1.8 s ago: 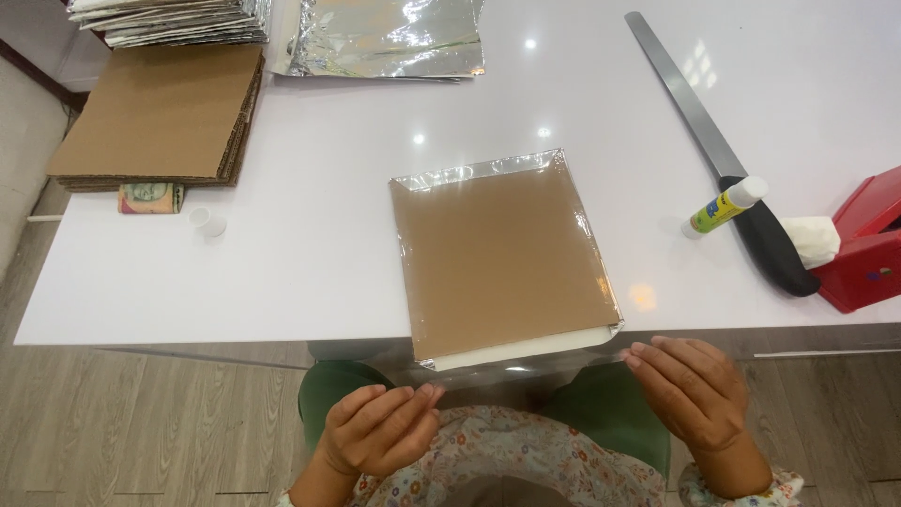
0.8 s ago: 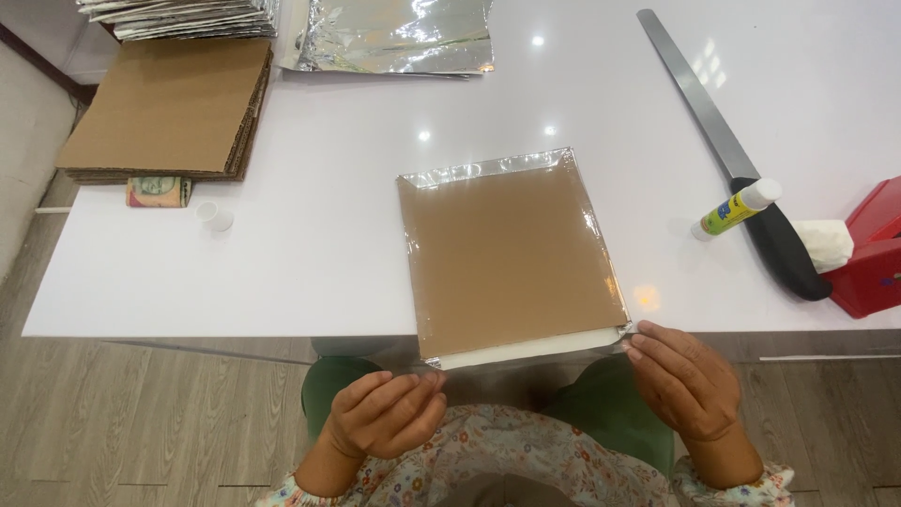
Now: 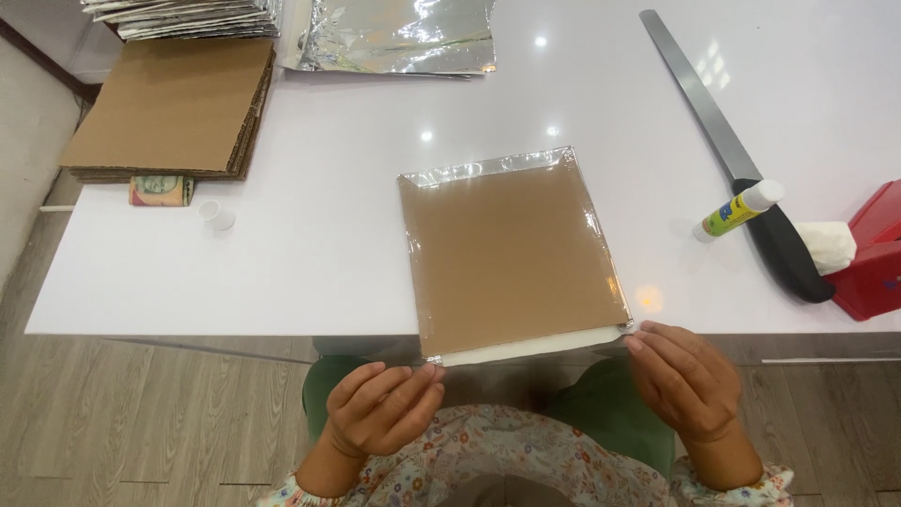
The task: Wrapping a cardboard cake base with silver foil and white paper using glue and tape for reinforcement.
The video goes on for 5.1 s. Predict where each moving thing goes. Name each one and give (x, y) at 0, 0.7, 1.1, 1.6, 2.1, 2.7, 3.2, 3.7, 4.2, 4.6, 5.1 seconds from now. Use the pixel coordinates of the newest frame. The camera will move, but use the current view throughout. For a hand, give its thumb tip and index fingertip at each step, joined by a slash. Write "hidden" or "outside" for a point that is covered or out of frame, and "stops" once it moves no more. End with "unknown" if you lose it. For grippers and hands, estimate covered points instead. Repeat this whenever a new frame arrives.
foil-wrapped cardboard cake base: (512, 255) (502, 245) (494, 240) (494, 234) (489, 230) (483, 224) (484, 226) (479, 224) (476, 221) (479, 225) (479, 230)
clear tape strip: (532, 355) (520, 345) (514, 325) (510, 311) (513, 305) hidden hidden hidden hidden hidden hidden
left hand: (436, 378)/(437, 388) (436, 348)/(434, 342) (436, 337)/(431, 328) (434, 331)/(427, 331) (434, 322)/(436, 321) (416, 315)/(468, 317) (421, 315)/(467, 315) (417, 309)/(440, 297) (407, 304)/(430, 297) (400, 310)/(423, 292) (430, 319)/(432, 284)
right hand: (630, 345)/(630, 344) (605, 336)/(608, 329) (596, 329)/(594, 310) (585, 306)/(584, 294) (585, 288)/(580, 278) (605, 273)/(605, 259) (533, 356)/(541, 298) (449, 399)/(465, 306) (424, 413)/(432, 308) (415, 398)/(433, 296) outside

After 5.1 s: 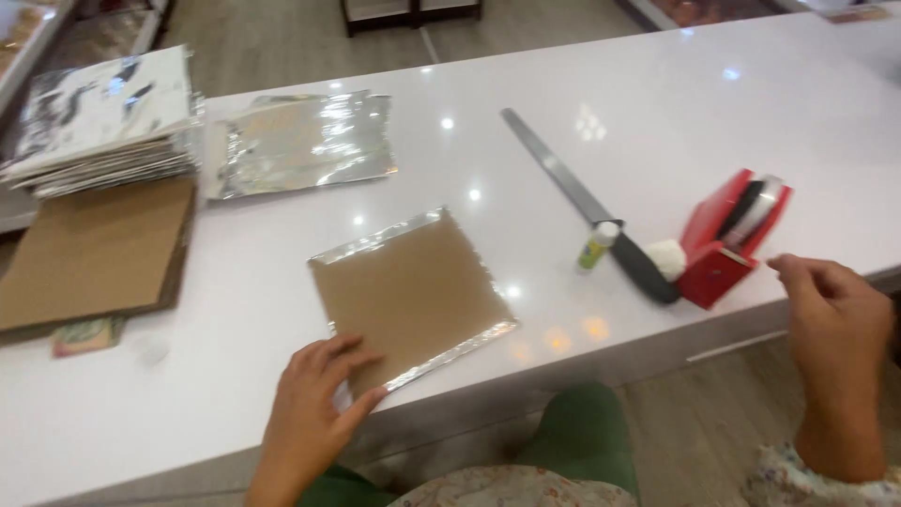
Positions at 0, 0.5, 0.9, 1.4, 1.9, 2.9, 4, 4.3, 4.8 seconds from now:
clear tape strip: hidden hidden (738, 254) (706, 285) (716, 289) (699, 306) (404, 362) stops
left hand: (381, 391)/(377, 358) (378, 392)/(376, 361) (378, 394)/(375, 362) (373, 393)/(364, 350) (727, 245)/(741, 272) (720, 269)/(731, 271) (376, 387)/(374, 368) (369, 385)/(371, 365) (370, 381)/(373, 366)
right hand: (784, 262)/(777, 261) (736, 234)/(733, 250) (745, 258)/(734, 262) (693, 313)/(684, 317) (685, 323)/(688, 316) (682, 326)/(685, 323) (443, 354)/(440, 355) stops

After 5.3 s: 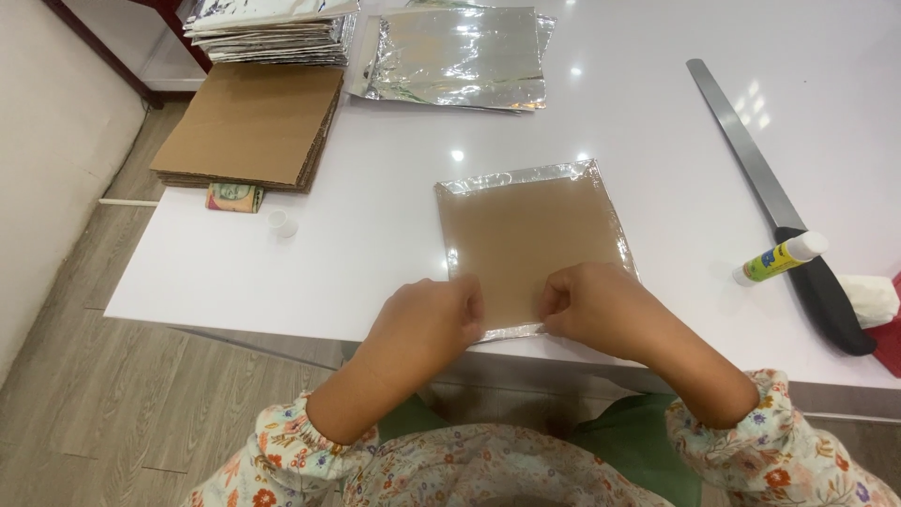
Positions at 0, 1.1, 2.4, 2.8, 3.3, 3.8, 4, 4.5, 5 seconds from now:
foil-wrapped cardboard cake base: (535, 249) (535, 249) (571, 60) (556, 97) (546, 188) (525, 239) (525, 248) stops
left hand: (470, 327)/(474, 315) (528, 377)/(523, 320) (468, 158)/(431, 97) (491, 134)/(489, 91) (472, 114)/(479, 127) (442, 171)/(440, 151) (449, 180)/(443, 168) (449, 164)/(439, 167) (456, 166)/(444, 169)
right hand: (548, 324)/(544, 321) (549, 363)/(528, 322) (675, 188)/(696, 124) (641, 186)/(642, 145) (630, 199)/(624, 202) (675, 250)/(671, 245) outside/(899, 326) outside outside

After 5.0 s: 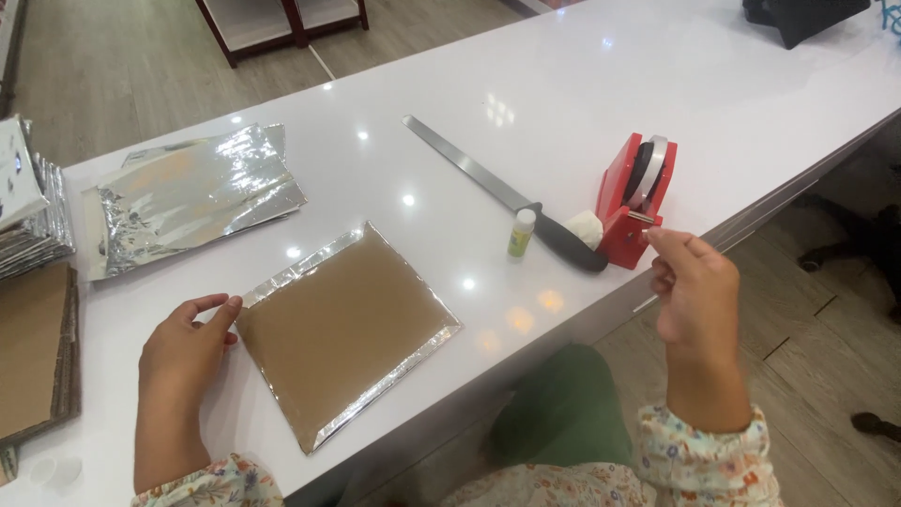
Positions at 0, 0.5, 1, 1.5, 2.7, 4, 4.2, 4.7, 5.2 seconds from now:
clear tape strip: (645, 225) (639, 268) (619, 279) (619, 293) (524, 323) (398, 355) stops
left hand: (232, 300)/(227, 305) (233, 298)/(229, 299) (568, 200)/(600, 217) (643, 231)/(635, 235) (456, 348)/(453, 351) (339, 413)/(347, 384) (339, 413)/(347, 381) (346, 409)/(344, 387) (352, 405)/(345, 394)
right hand: (653, 232)/(648, 240) (644, 317)/(632, 319) (608, 333)/(597, 331) (606, 338)/(596, 336) (574, 331)/(575, 335) (447, 328)/(441, 327) (448, 328)/(442, 327) (444, 335)/(440, 325) (443, 337)/(439, 326)

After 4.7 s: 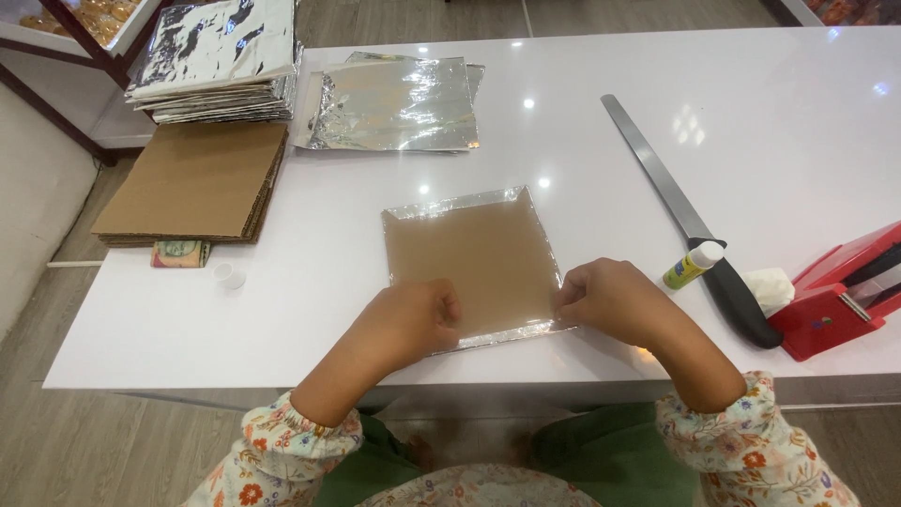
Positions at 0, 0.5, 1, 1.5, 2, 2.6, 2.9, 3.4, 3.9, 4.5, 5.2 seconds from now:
foil-wrapped cardboard cake base: (473, 270) (473, 270) (473, 270) (473, 270) (467, 380) (488, 135) (488, 143) (528, 115) (491, 149) (469, 137) (477, 123)
left hand: (446, 339)/(451, 320) (451, 339)/(448, 327) (427, 330)/(427, 320) (517, 403)/(494, 320) (372, 450)/(382, 422) (396, 126)/(391, 118) (393, 127)/(406, 118) (429, 157)/(423, 150) (349, 123)/(370, 113) (380, 125)/(376, 96) (388, 127)/(398, 108)
right hand: (560, 321)/(559, 310) (559, 323)/(558, 310) (586, 301)/(571, 294) (536, 379)/(535, 316) (622, 367)/(658, 290) (562, 129)/(558, 122) (566, 140)/(564, 128) (607, 128)/(610, 116) (573, 146)/(563, 147) (553, 155)/(549, 126) (552, 151)/(549, 127)

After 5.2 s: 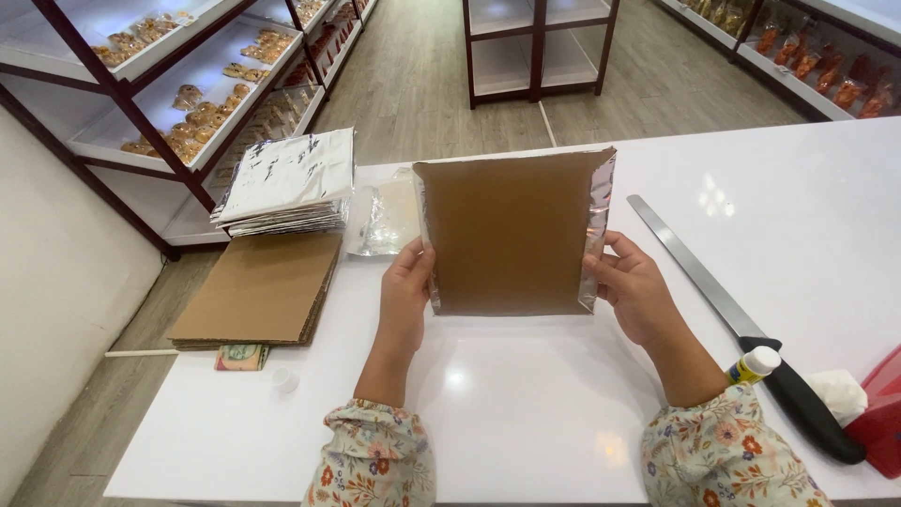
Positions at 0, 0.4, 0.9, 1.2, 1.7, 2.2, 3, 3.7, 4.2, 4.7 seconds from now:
foil-wrapped cardboard cake base: (512, 235) (513, 234) (507, 263) (504, 270) (502, 269) (506, 267) (499, 289) (468, 268) (624, 192) (624, 185)
left hand: (434, 245)/(442, 226) (429, 245)/(436, 225) (426, 247)/(435, 226) (426, 246)/(438, 226) (422, 245)/(432, 227) (426, 249)/(434, 230) (420, 250)/(430, 230) (385, 241)/(395, 224) (527, 297)/(528, 290) (529, 296)/(529, 298)
right hand: (584, 258)/(578, 235) (587, 256)/(583, 240) (639, 254)/(628, 237) (623, 271)/(617, 255) (621, 270)/(619, 259) (624, 270)/(627, 264) (590, 308)/(592, 292) (550, 319)/(553, 282) (558, 274)/(563, 270) (538, 280)/(547, 279)

